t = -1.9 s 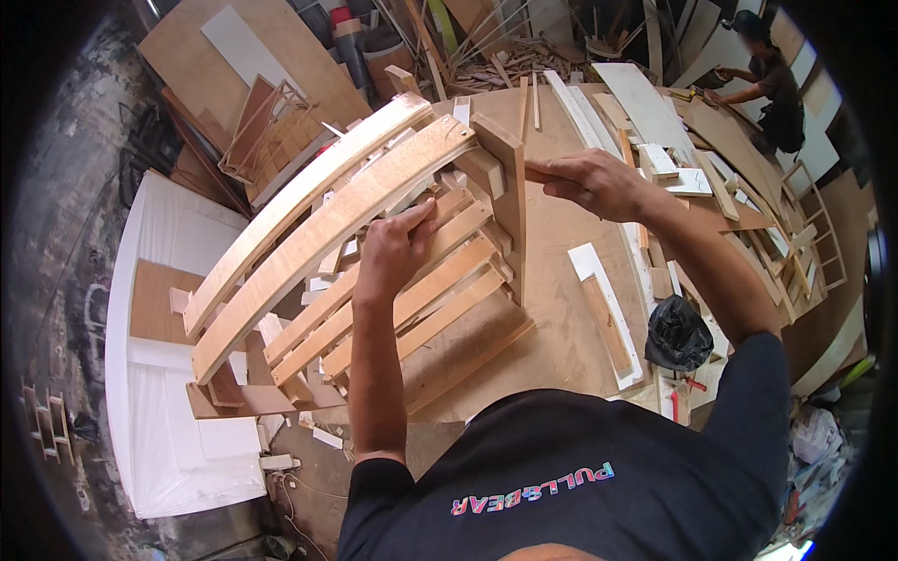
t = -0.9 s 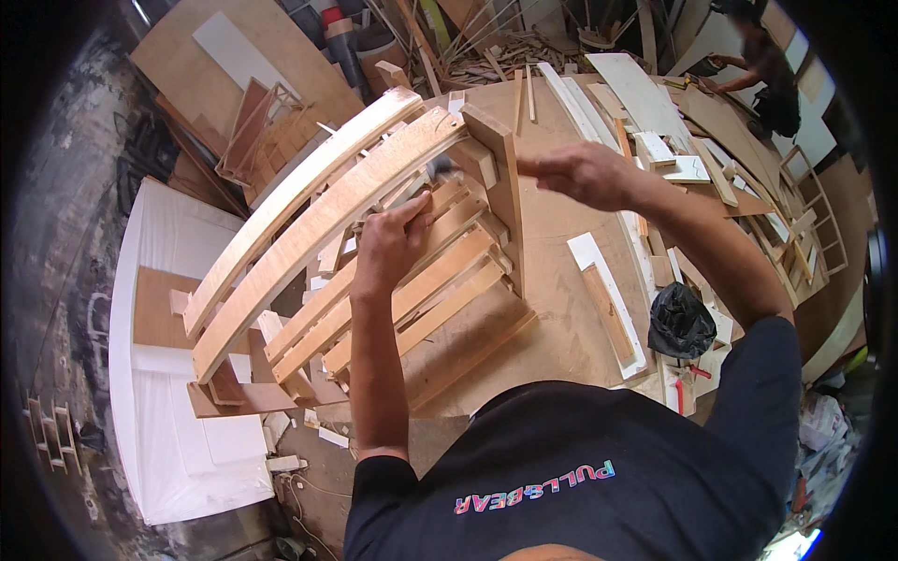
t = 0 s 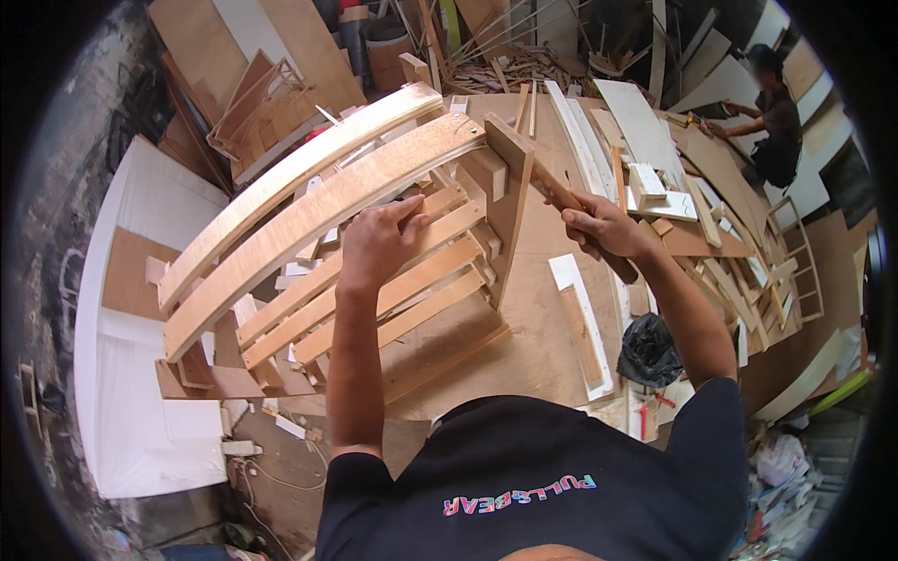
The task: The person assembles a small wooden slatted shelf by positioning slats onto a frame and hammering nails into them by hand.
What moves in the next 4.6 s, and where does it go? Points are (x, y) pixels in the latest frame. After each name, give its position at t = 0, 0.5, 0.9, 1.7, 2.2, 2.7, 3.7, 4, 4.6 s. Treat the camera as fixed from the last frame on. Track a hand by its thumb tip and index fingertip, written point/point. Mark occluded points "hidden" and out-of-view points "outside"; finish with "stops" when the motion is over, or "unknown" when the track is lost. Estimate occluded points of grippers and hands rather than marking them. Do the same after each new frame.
wooden-handled claw hammer: (558, 194) (553, 183) (551, 175) (518, 335) (501, 216) (501, 220) (486, 340) (510, 372) (537, 365)
left hand: (424, 218)/(420, 202) (425, 220)/(421, 202) (422, 219)/(418, 201) (388, 233)/(372, 220) (381, 242)/(365, 226) (388, 243)/(368, 223) (392, 328)/(400, 321) (469, 386)/(470, 379) (432, 382)/(424, 365)
right hand: (563, 207)/(548, 204) (553, 196)/(559, 203) (548, 191)/(555, 192) (531, 378)/(535, 334) (512, 249)/(498, 202) (510, 251)/(503, 204) (493, 385)/(503, 350) (511, 402)/(521, 377) (542, 395)/(550, 369)

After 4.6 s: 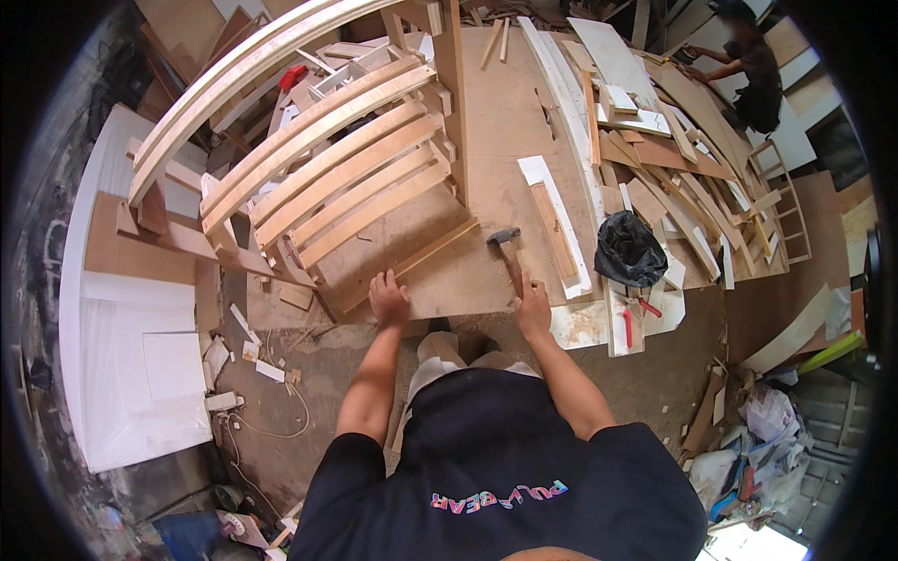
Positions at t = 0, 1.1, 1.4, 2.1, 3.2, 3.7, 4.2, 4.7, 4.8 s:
wooden-handled claw hammer: (512, 266) (363, 358) (275, 352) (229, 272) (202, 310) (197, 268) (199, 285) (200, 273) (202, 274)
long narrow wooden slat: (413, 264) (271, 360) (207, 332) (213, 219) (195, 254) (211, 200) (291, 162) (287, 133) (291, 132)
left hand: (404, 285)/(395, 267) (277, 405)/(277, 389) (213, 357)/(215, 340) (209, 259)/(214, 240) (212, 167)/(223, 161) (287, 147)/(301, 161) (361, 99)/(360, 105) (417, 91)/(415, 98) (418, 91)/(418, 101)
right hand: (518, 299)/(526, 271) (358, 378)/(363, 375) (274, 378)/(282, 372) (212, 296)/(230, 281) (185, 308)/(207, 305) (188, 258)/(207, 262) (196, 271)/(215, 288) (216, 239)/(216, 270) (217, 240)/(218, 272)

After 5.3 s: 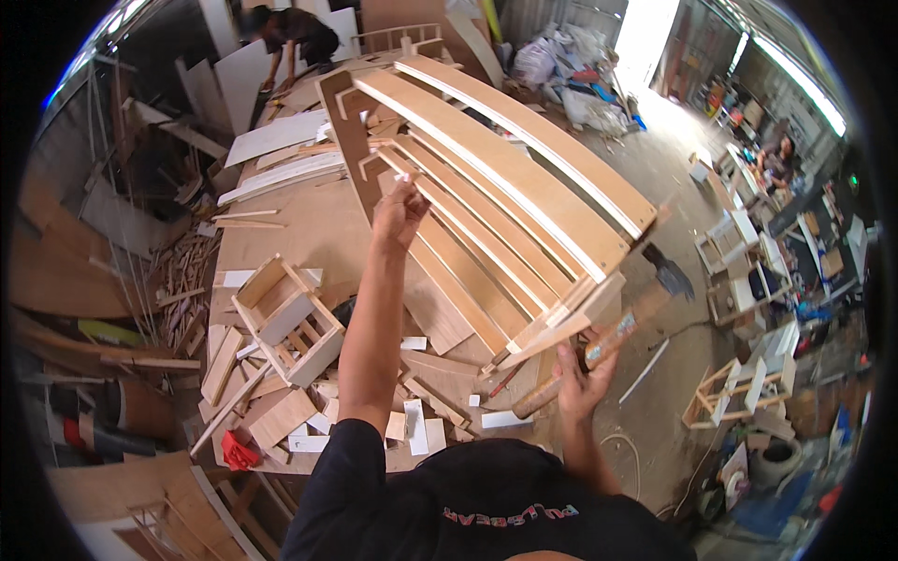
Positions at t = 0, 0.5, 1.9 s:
wooden-handled claw hammer: (609, 339) (605, 319) (605, 368)
long narrow wooden slat: (463, 227) (457, 224) (432, 214)
left hand: (407, 173)/(416, 175) (396, 170)/(405, 172) (488, 281)/(498, 280)
right hand: (560, 346)/(596, 326) (546, 323)/(583, 307) (591, 380)/(593, 361)

